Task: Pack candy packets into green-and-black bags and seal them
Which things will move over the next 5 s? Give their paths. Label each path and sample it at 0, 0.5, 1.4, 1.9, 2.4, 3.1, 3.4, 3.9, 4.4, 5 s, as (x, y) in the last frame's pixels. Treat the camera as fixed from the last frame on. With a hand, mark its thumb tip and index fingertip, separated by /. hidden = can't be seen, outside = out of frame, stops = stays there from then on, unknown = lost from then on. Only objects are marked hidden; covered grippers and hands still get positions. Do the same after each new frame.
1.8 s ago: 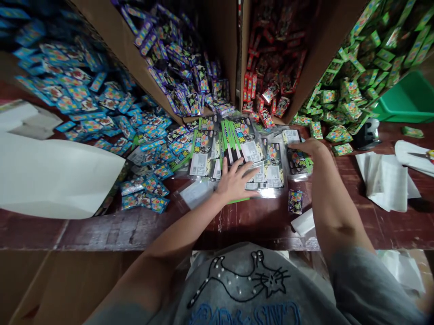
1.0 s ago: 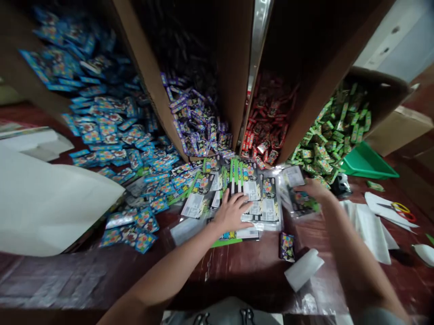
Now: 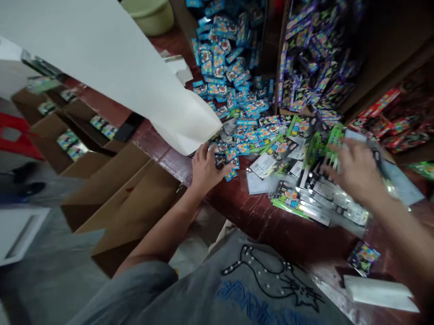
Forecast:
green-and-black candy bag: (271, 156) (268, 167) (287, 238) (279, 216) (272, 209) stops
blue candy packet: (222, 159) (232, 169) hidden hidden (244, 170) (309, 233) (309, 233) (309, 233) (309, 233) (304, 241)
purple candy packet: hidden hidden hidden hidden (308, 116) (319, 243) (310, 236) stops
red candy packet: hidden hidden hidden hidden hidden hidden (408, 127) (396, 174) (351, 266) (344, 266)
green candy packet: hidden hidden hidden hidden hidden hidden hidden outside outside (426, 282)
left hand: (234, 167)/(219, 146) (241, 167)/(243, 157) (290, 241)/(288, 229) (267, 201)/(261, 186) (248, 182)/(248, 157) (330, 213)/(324, 202) (386, 134)/(393, 135) (388, 185)/(374, 173) (337, 292)/(352, 295) (288, 250)/(322, 234)
right hand: (320, 166)/(319, 147) (262, 196)/(261, 194) (310, 237)/(301, 235) (290, 209)/(292, 212) (303, 127)/(312, 110) (323, 256)/(325, 223) (369, 217)/(384, 196) outside unknown

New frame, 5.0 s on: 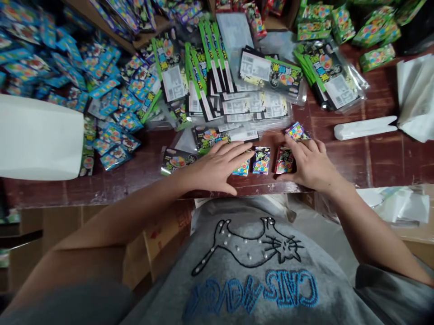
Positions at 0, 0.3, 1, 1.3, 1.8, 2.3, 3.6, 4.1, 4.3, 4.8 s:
green-and-black candy bag: (184, 162) (184, 162) (194, 169) (195, 170) (192, 171) (197, 173) (210, 172) (217, 172) (219, 169) (224, 170)
purple candy packet: (261, 160) (261, 160) (261, 160) (261, 160) (261, 160) (261, 160) (256, 171) (250, 169) (250, 166) hidden
red candy packet: (284, 161) (274, 161) (274, 159) (274, 159) (274, 159) (274, 159) hidden (256, 169) (260, 166) (250, 166)
green candy packet: (329, 124) (317, 152) (306, 161) (302, 164) (295, 161) (291, 157) (291, 157) (291, 157) (280, 167) (265, 167)
left hand: (238, 184)/(253, 150) (224, 166)/(240, 144) (190, 177)/(191, 154) (190, 178)/(190, 156) (189, 182)/(186, 158) (198, 190)/(192, 157) (223, 187)/(218, 156) (228, 186)/(223, 154) (229, 185)/(223, 153) (233, 184)/(231, 153)
right hand: (275, 174)/(283, 135) (265, 176)/(277, 132) unknown

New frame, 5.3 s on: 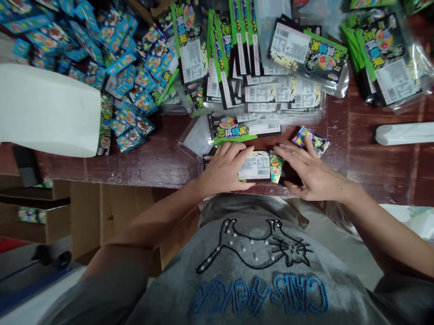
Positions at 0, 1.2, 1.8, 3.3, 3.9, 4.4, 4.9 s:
green-and-black candy bag: (244, 166) (240, 155) (253, 153) (257, 172) (260, 176) (270, 176) (283, 178)
green candy packet: (276, 166) (272, 151) (280, 131) hidden hidden hidden hidden
folded white paper strip: (405, 135) (405, 135) (405, 135) (405, 135) (405, 135) (405, 135) (381, 146)
left hand: (251, 183)/(254, 149) (245, 166)/(241, 135) (251, 144)/(251, 133) (250, 149)/(249, 146) (260, 149)/(258, 147) (270, 157)/(269, 154) (292, 153)/(287, 153)
right hand: (282, 181)/(272, 148) (276, 166)/(269, 127) (285, 152)/(278, 97) (277, 163)/(274, 146) (274, 156)/(274, 153) (291, 164)/(287, 163) unknown

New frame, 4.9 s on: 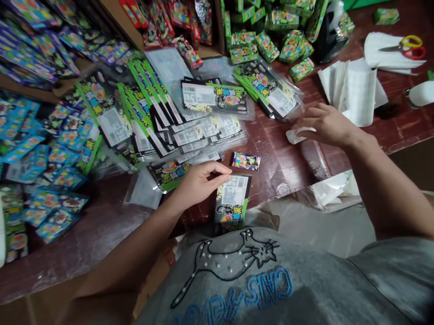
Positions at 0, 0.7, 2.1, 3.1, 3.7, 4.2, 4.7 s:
green-and-black candy bag: (232, 200) (242, 201) (189, 175) (199, 205) (213, 206) (216, 208) (211, 211)
blue candy packet: hidden hidden (243, 191) (234, 159) (212, 168) (200, 175) (206, 189)
folded white paper strip: (290, 149) (267, 176) (247, 133) stops
left hand: (230, 177)/(228, 178) (253, 173)/(254, 176) (149, 176)/(131, 165) (201, 197)/(195, 185) (213, 192)/(202, 166) (214, 198)/(197, 181) (207, 202)/(197, 190)

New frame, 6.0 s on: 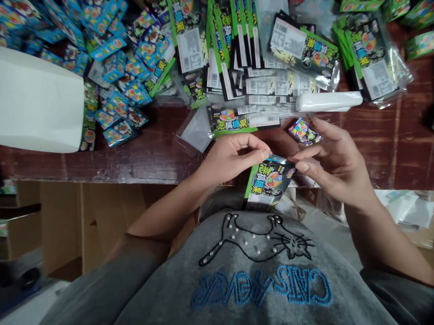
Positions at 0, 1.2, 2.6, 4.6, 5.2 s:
green-and-black candy bag: (269, 182) (282, 179) (284, 185) (284, 133) (284, 133)
folded white paper strip: (329, 102) (329, 102) (329, 102) outside hidden
left hand: (270, 156)/(269, 157) (274, 165)/(275, 157) (272, 165)/(273, 162) unknown
right hand: (295, 171)/(313, 120) (294, 160)/(296, 133) (303, 172)/(309, 148) outside outside

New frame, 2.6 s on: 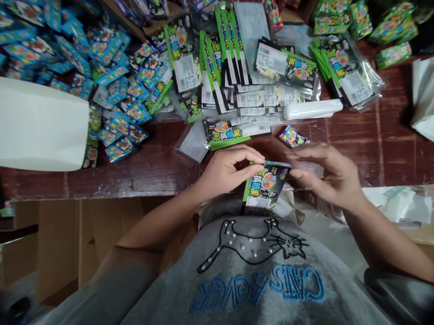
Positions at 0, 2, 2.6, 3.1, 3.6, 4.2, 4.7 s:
green-and-black candy bag: (264, 185) (260, 142) stops
folded white paper strip: (313, 109) (424, 115) hidden hidden hidden hidden hidden
white label sheet: hidden hidden outside outside (376, 169) (354, 164) (361, 161)
right hand: (293, 174)/(295, 152) (427, 114)/(414, 116) (426, 112)/(425, 126) outside (428, 139)/(408, 152) (390, 143)/(385, 140) (400, 138)/(384, 148)

